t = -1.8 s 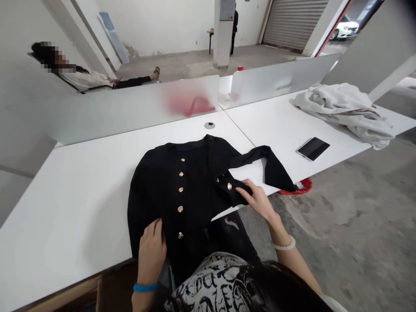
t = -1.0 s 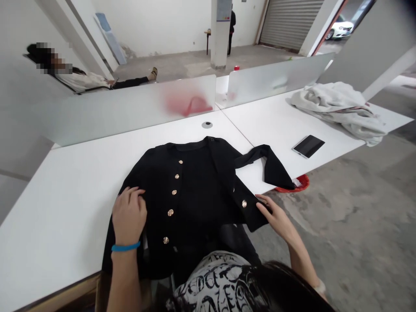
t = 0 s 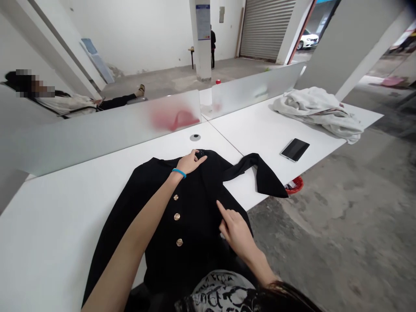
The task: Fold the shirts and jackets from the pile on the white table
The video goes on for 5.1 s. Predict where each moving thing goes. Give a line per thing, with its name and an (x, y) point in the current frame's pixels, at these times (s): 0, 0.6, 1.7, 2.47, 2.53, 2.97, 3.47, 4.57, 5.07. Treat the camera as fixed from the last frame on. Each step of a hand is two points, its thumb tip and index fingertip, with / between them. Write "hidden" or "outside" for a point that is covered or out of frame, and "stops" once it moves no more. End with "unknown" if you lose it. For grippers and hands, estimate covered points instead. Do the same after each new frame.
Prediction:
black jacket with gold buttons: (185, 215) (179, 212) (181, 208) (182, 206) (181, 206) (171, 210) stops
left hand: (203, 159)/(199, 153) (212, 178)/(209, 160) (177, 165)/(174, 163) (177, 164)/(175, 161) (174, 165)/(173, 162) (159, 171)/(158, 168) (160, 171)/(160, 167) (146, 177)/(146, 175) (150, 172)/(149, 170)
right hand: (223, 221)/(215, 204) (198, 237)/(187, 227) (230, 224)/(229, 227) (275, 192)/(276, 192) (276, 184)/(281, 182) (283, 137)/(286, 136) (280, 158)/(285, 165) (209, 222)/(201, 205) (189, 249)/(190, 242)

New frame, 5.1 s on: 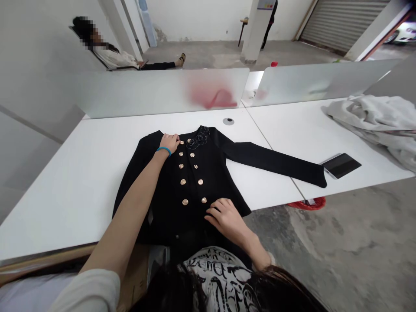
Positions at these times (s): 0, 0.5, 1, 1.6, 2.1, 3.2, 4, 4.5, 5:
black jacket with gold buttons: (190, 179) (187, 182) (187, 181) (187, 180) (190, 179) (211, 162) (208, 163) (197, 172) (204, 170)
left hand: (179, 141)/(179, 139) (143, 206)/(145, 208) (162, 211)/(162, 206) (155, 228)/(153, 224) (113, 237)/(114, 242) (90, 216)/(79, 209) (164, 201)/(165, 193) unknown
right hand: (205, 218)/(205, 213) (189, 209)/(195, 211) (159, 157)/(161, 148) (159, 156)/(161, 148) (159, 160)/(161, 148) (185, 145)/(182, 134) (247, 189)/(247, 175) (345, 181)/(343, 183) (371, 128)/(366, 125)

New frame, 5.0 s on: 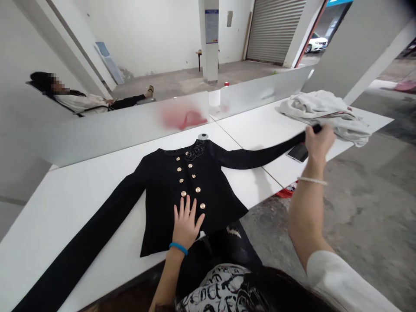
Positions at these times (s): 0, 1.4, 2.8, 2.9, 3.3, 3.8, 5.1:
black jacket with gold buttons: (188, 189) (194, 189) (195, 189) (195, 189) (194, 189) (195, 191) (196, 194)
left hand: (203, 215)/(197, 200) (150, 177)/(144, 177) (222, 146)/(220, 146) (225, 147)/(222, 147) (223, 141)/(220, 144) (210, 143)/(210, 144) (10, 195)/outside
right hand: (302, 121)/(300, 119) (218, 154)/(220, 146) (219, 157)/(220, 150) (219, 156)/(220, 150) (220, 157)/(220, 148) (223, 158)/(223, 148) (168, 176)/(165, 169)

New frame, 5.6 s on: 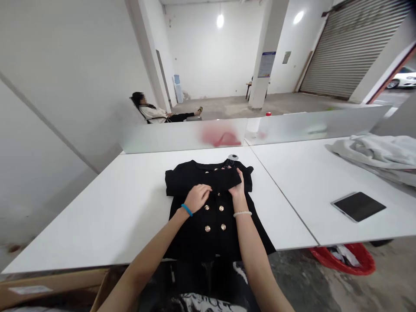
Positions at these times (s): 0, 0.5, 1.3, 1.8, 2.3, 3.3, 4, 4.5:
black jacket with gold buttons: (214, 206) (214, 207) (213, 209) (214, 209) (214, 209) (205, 207) (204, 197) (200, 202)
left hand: (208, 191)/(211, 191) (182, 188)/(178, 178) (180, 179)/(185, 173) (185, 183)/(180, 176) unknown

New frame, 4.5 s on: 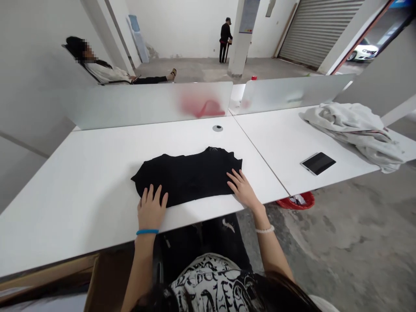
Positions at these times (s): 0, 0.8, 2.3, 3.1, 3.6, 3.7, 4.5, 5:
black jacket with gold buttons: (188, 177) (185, 197) (164, 191) (163, 193) (159, 194) (161, 197) (159, 211) (87, 262)
left hand: (166, 196)/(160, 187) (196, 204)/(195, 192) unknown
right hand: (228, 184)/(226, 174) (227, 211)/(222, 216) (165, 216)/(156, 198) (209, 251)/(190, 262) unknown

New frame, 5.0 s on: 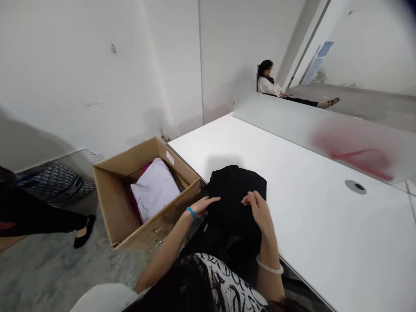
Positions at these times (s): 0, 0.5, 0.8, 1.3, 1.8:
black jacket with gold buttons: (209, 175) (167, 157) (143, 165) (158, 189) (154, 193)
right hand: (249, 194)/(246, 204) (270, 208)/(265, 216) (251, 200)/(250, 208) stops

